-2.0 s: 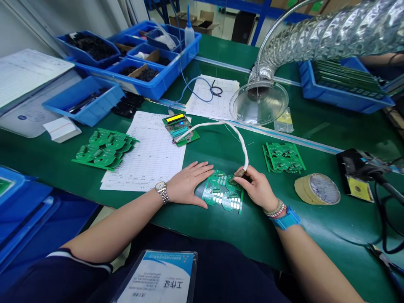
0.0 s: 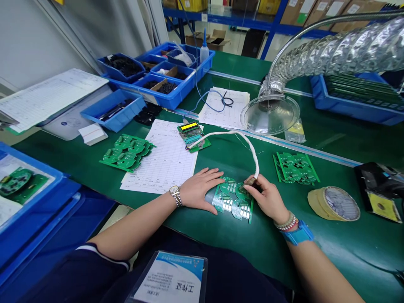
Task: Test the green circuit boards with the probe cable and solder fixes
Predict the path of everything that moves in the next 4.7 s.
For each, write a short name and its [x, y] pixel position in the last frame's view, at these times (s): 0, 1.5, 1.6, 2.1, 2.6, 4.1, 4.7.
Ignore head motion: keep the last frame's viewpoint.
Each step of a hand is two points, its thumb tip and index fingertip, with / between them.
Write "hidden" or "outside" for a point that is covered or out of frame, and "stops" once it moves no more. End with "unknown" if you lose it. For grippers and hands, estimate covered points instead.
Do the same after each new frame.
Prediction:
white probe cable: [237, 133] [238, 141] stops
right hand: [245, 185]/[246, 185] [245, 204]/[244, 202] [245, 204]/[244, 202] stops

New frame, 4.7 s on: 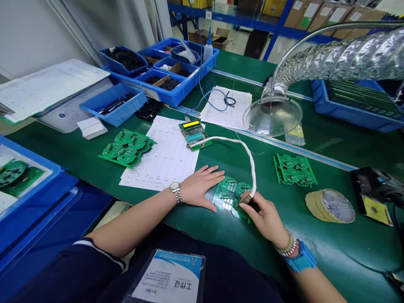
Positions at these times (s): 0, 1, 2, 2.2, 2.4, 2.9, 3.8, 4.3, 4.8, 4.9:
green circuit board panel: [232, 198] [233, 206] [233, 206] [233, 206] [233, 206] [233, 205] [233, 205] [232, 201] stops
white probe cable: [239, 141] [232, 130] [232, 132] [233, 131] [233, 131] [233, 131] [235, 132] [233, 142] stops
left hand: [218, 213]/[226, 177] [219, 219]/[229, 182] [218, 220]/[228, 181] [220, 219]/[225, 189] [218, 218]/[221, 201] [218, 215]/[217, 199] [217, 217]/[228, 182] stops
right hand: [241, 203]/[242, 202] [233, 184]/[234, 184] [232, 184]/[234, 183] [232, 184]/[233, 184] [232, 184]/[233, 184] [232, 184]/[234, 185] [234, 189]/[235, 188] [228, 203]/[228, 202] stops

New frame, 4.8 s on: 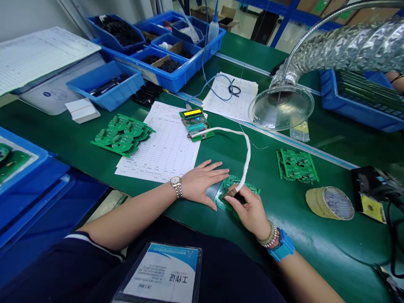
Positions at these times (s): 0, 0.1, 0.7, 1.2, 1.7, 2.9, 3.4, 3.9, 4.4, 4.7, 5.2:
green circuit board panel: [232, 194] [232, 194] [232, 193] [232, 192] [233, 194] [237, 192] [241, 195] [239, 202] [238, 215] stops
white probe cable: [237, 132] [237, 132] [238, 133] [238, 133] [237, 133] [248, 139] stops
soldering iron: hidden hidden hidden hidden hidden hidden [403, 228] [347, 266] [308, 266] stops

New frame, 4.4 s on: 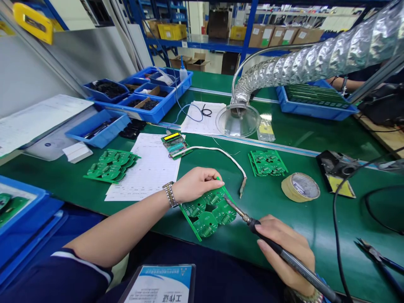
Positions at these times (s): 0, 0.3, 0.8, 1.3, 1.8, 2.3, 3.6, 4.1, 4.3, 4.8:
green circuit board panel: [208, 211] [208, 212] [207, 212] [207, 214] [206, 214] [206, 215] [214, 207] [216, 203] [217, 203] [220, 211]
soldering iron: [276, 247] [275, 246] [276, 246] [278, 248] [276, 247] [277, 249] hidden hidden hidden [295, 226]
left hand: [224, 183]/[220, 189] [225, 184]/[220, 190] [225, 185]/[219, 191] [225, 189]/[219, 194] [225, 190]/[220, 195] [225, 190]/[221, 195] [215, 179]/[209, 184] [211, 178]/[206, 183] [211, 178]/[206, 184] [211, 190]/[208, 194]

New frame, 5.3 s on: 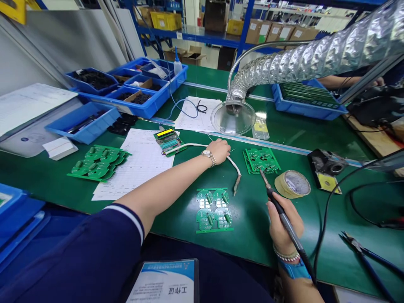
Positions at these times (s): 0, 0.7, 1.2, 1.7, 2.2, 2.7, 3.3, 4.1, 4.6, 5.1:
soldering iron: [282, 212] [268, 218] [247, 223] [246, 222] [248, 219] [248, 211] [247, 209] [251, 207] [250, 207] [290, 215]
thin solder wire: [222, 146] [179, 162] [180, 165] [184, 164] [183, 165] [184, 165] [187, 165] [189, 165] [190, 165] hidden
left hand: [228, 154]/[226, 154] [207, 177]/[204, 180] [199, 194]/[198, 196] [202, 193]/[200, 197] [201, 193]/[200, 197] [202, 194]/[200, 197] [204, 193]/[202, 197] [207, 193]/[204, 196] [207, 192]/[205, 195] [211, 154]/[208, 156]
right hand: [269, 204]/[270, 194] [254, 211]/[252, 203] [231, 215]/[225, 208] [231, 215]/[224, 209] [234, 213]/[228, 207] [234, 209]/[228, 204] [233, 208]/[227, 203] [239, 204]/[234, 200] [237, 204]/[233, 200] [280, 210]/[277, 201]

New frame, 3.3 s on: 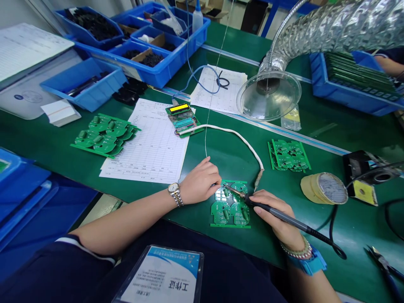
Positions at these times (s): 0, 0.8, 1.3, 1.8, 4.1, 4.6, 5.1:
green circuit board panel: [230, 204] [230, 204] [230, 204] [230, 204] [116, 134] [98, 130] [144, 146]
soldering iron: [273, 211] [277, 209] [277, 210] [331, 230] hidden hidden hidden
thin solder wire: [206, 151] [209, 152] [210, 152] hidden [226, 120] stops
left hand: [220, 184]/[217, 187] [224, 185]/[220, 187] [224, 183]/[221, 186] [236, 141]/[230, 143] [137, 154]/[109, 124] [117, 145]/[82, 121] [164, 168]/[137, 133]
right hand: [254, 207]/[249, 200] [262, 203]/[256, 197] [260, 203]/[254, 197] [316, 220]/[313, 209] unknown

